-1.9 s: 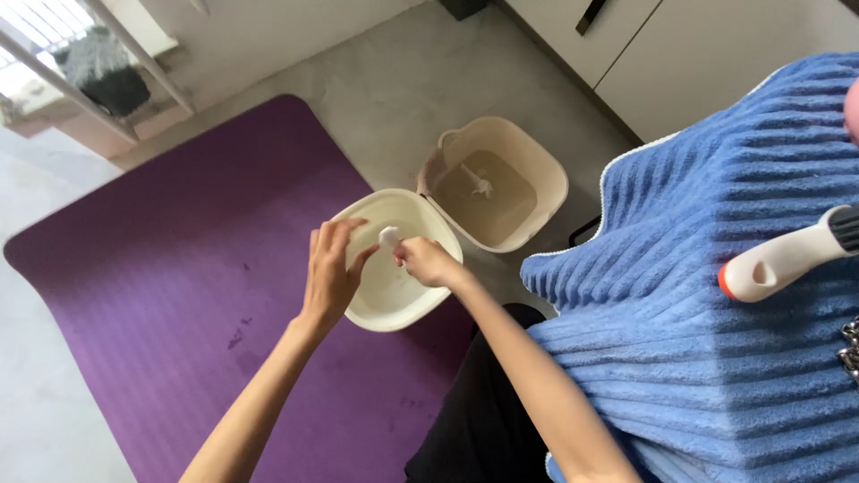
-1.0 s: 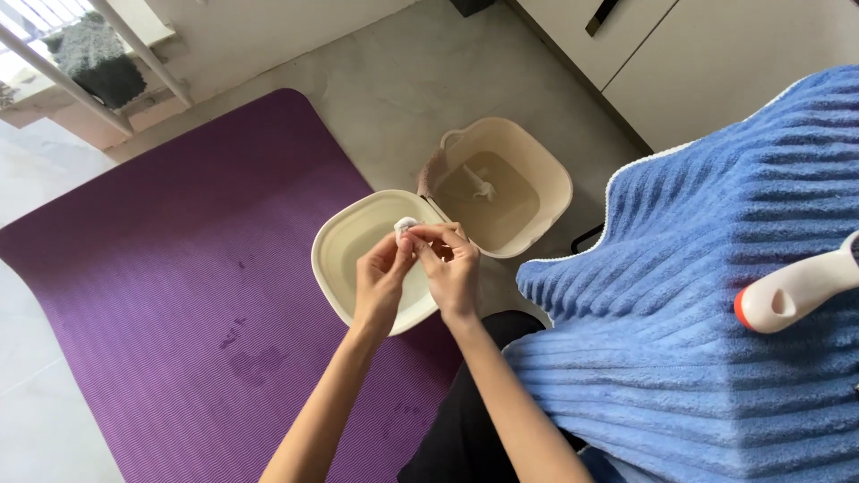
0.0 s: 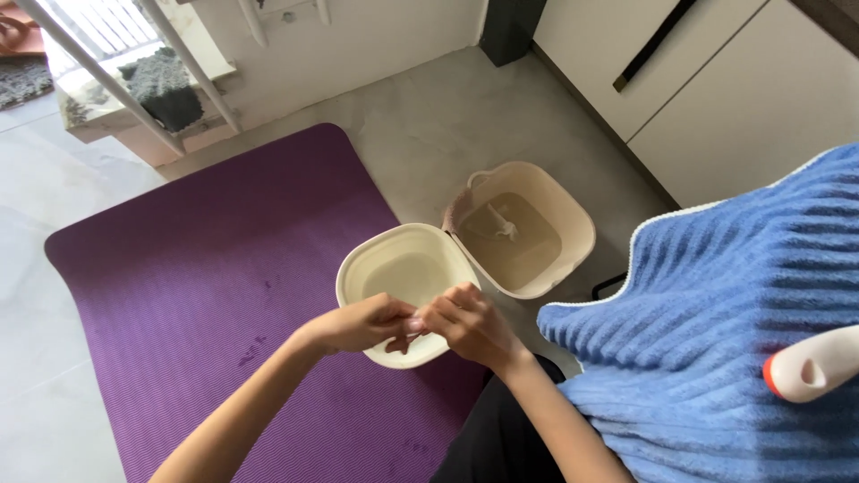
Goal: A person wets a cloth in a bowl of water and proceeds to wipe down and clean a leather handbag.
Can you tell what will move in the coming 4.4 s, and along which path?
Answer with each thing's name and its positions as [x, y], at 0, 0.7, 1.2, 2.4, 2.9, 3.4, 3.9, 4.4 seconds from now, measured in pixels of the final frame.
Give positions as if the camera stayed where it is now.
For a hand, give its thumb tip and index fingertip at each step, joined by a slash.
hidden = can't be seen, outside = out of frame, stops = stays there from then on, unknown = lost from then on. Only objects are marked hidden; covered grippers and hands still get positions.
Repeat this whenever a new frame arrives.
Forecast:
white cloth wipe: [415, 323] hidden hidden [399, 352] hidden hidden hidden hidden
left hand: [425, 327]/[411, 349] [405, 279]/[407, 282] [404, 294]/[398, 300] [412, 361]/[387, 374] [397, 315]/[398, 338] [395, 382]/[389, 383] [405, 347]/[419, 376] [396, 293]/[399, 310]
right hand: [414, 327]/[430, 320] [424, 278]/[422, 291] [411, 296]/[415, 312] [417, 351]/[392, 328] [415, 311]/[386, 305] [424, 364]/[391, 348] [410, 340]/[419, 341] [411, 286]/[418, 307]

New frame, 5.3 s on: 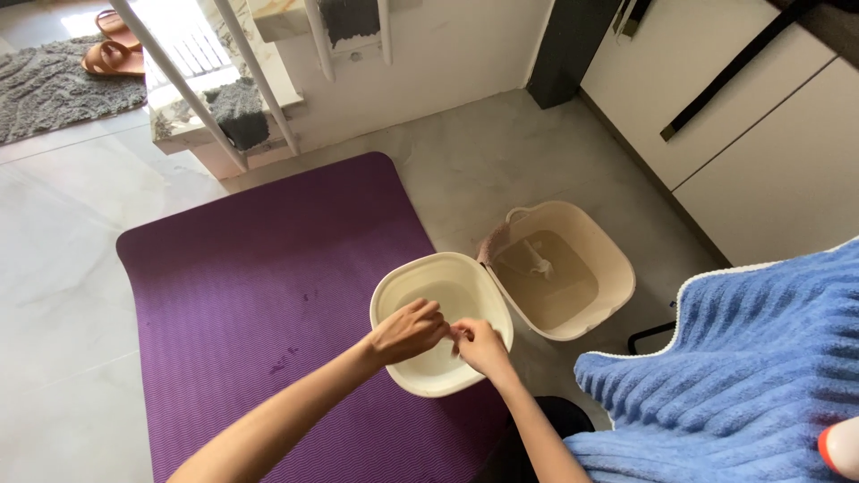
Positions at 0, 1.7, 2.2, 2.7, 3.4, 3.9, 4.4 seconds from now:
white cloth wipe: hidden [435, 361] [407, 363] [399, 355] [407, 348] [477, 436] outside
left hand: [433, 324]/[430, 332] [431, 374]/[427, 382] [403, 377]/[408, 377] [403, 366]/[408, 361] [409, 365]/[413, 356] [468, 452]/[482, 434] outside
right hand: [448, 330]/[445, 337] [558, 354]/[564, 378] [521, 383]/[535, 378] [465, 388]/[483, 338] [478, 366]/[493, 332] [485, 442]/[490, 439] outside

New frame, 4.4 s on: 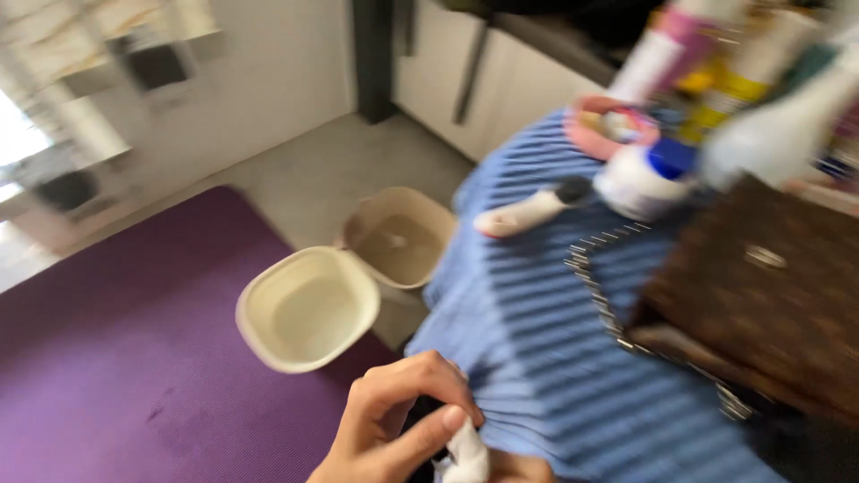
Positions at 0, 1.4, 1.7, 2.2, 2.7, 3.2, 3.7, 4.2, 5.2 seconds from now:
white cloth wipe: [466, 453] [776, 143] [796, 141] [796, 175] [791, 175] [787, 145] [724, 152] [760, 145] [786, 165]
left hand: [460, 408]/[469, 418] [797, 127]/[780, 107] [778, 135]/[782, 120] [808, 175]/[781, 163] [770, 159]/[764, 158] [741, 120]/[731, 123] [728, 69]/[714, 83] [720, 80]/[723, 87] [783, 125]/[754, 135]
right hand: [452, 422]/[446, 425] [822, 135]/[814, 135] outside/[856, 132] [766, 173]/[812, 149] [784, 178]/[767, 158] [851, 143]/[845, 142] [738, 198]/[739, 176] [850, 143]/[841, 140] outside

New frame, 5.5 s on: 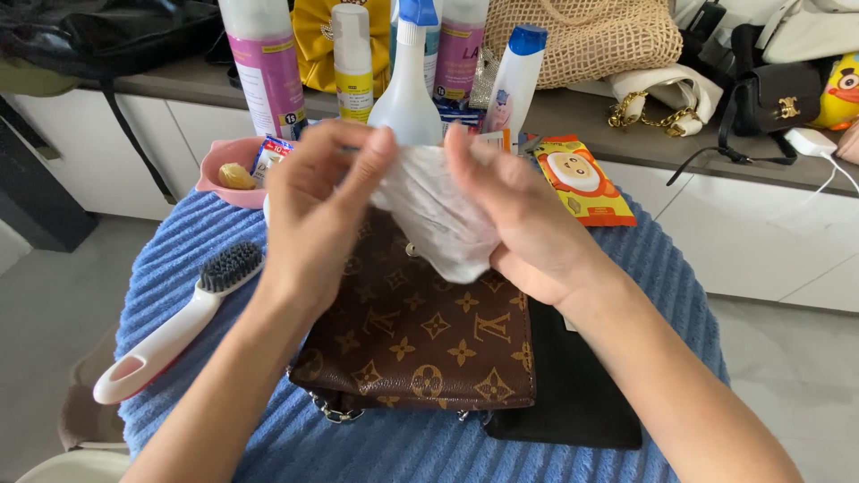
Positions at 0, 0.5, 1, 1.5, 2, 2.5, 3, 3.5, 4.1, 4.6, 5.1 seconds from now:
white cloth wipe: [436, 212] [413, 232] [560, 74] [404, 216] [383, 167] [391, 347] [345, 344] [491, 369] [497, 366] [458, 310] [495, 209]
left hand: [391, 141]/[390, 159] [371, 132]/[374, 160] [324, 165]/[317, 187] [407, 397]/[353, 350] [359, 387]/[336, 358] [346, 407]/[260, 328] [349, 406]/[321, 382] [361, 405]/[336, 376] [350, 405]/[323, 365] [354, 408]/[324, 368] [357, 405]/[329, 367]
right hand: [454, 142]/[429, 184] [448, 158]/[432, 169] [570, 56]/[581, 9] [394, 266]/[382, 245] [371, 197]/[367, 169] [464, 411]/[385, 372] [389, 433]/[312, 378] [517, 481]/[473, 408] [458, 436]/[424, 389] [497, 411]/[456, 312] [481, 257]/[466, 220]

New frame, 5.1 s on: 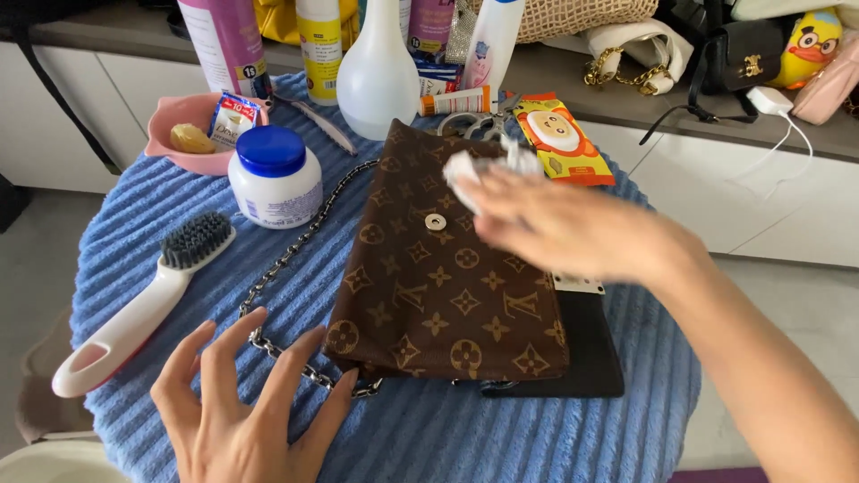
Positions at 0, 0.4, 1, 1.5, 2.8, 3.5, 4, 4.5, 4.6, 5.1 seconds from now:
white cloth wipe: [486, 172] [490, 215] [557, 208] [576, 292] [654, 322] outside [788, 180] [685, 163] [662, 160] [548, 243]
brown monogram leather handbag with black flap: [459, 262] [459, 262] [459, 262] [459, 262] [463, 261] [510, 237] [538, 234] [541, 246] [518, 264] [485, 279]
left hand: [348, 381]/[315, 345] [349, 381]/[311, 341] [337, 362]/[342, 325] [353, 390]/[343, 326] [359, 367]/[339, 327] [312, 338]/[319, 337] [372, 359]/[427, 307] [426, 366]/[473, 321] [437, 361]/[487, 321] [417, 378]/[409, 307]
right hand: [475, 223]/[453, 184] [493, 274]/[461, 251] [515, 264]/[492, 251] [567, 373]/[544, 345] [597, 273]/[605, 309] [766, 95]/[748, 114] unknown

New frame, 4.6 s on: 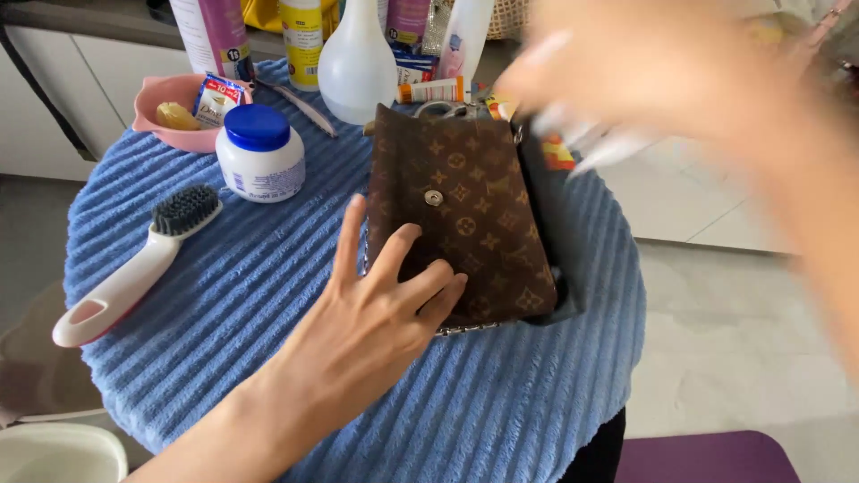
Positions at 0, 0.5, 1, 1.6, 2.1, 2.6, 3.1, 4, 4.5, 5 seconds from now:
white cloth wipe: [597, 134] [511, 214] [565, 214] [538, 215] [532, 161] [496, 169] [478, 175] [491, 166] [493, 153] [484, 152]
brown monogram leather handbag with black flap: [476, 215] [452, 235] [469, 230] [475, 234] [481, 228] [471, 230] [466, 227] [444, 228] [425, 230] [414, 229]
left hand: [412, 313]/[455, 278] [394, 321]/[386, 259] [411, 319]/[382, 225] [437, 315]/[409, 225] [473, 316]/[422, 251] [446, 333]/[417, 204] [438, 330]/[412, 217] [433, 319]/[443, 250] [424, 287]/[453, 238] [396, 294]/[418, 274]
right hand: [530, 95]/[542, 110] [452, 170]/[459, 180] [519, 170]/[530, 160] [495, 163]/[518, 155] [498, 134]/[507, 120] [448, 130]/[456, 138] [442, 134]/[452, 142] [453, 124]/[453, 128] [454, 112]/[460, 122] [448, 116]/[459, 130]

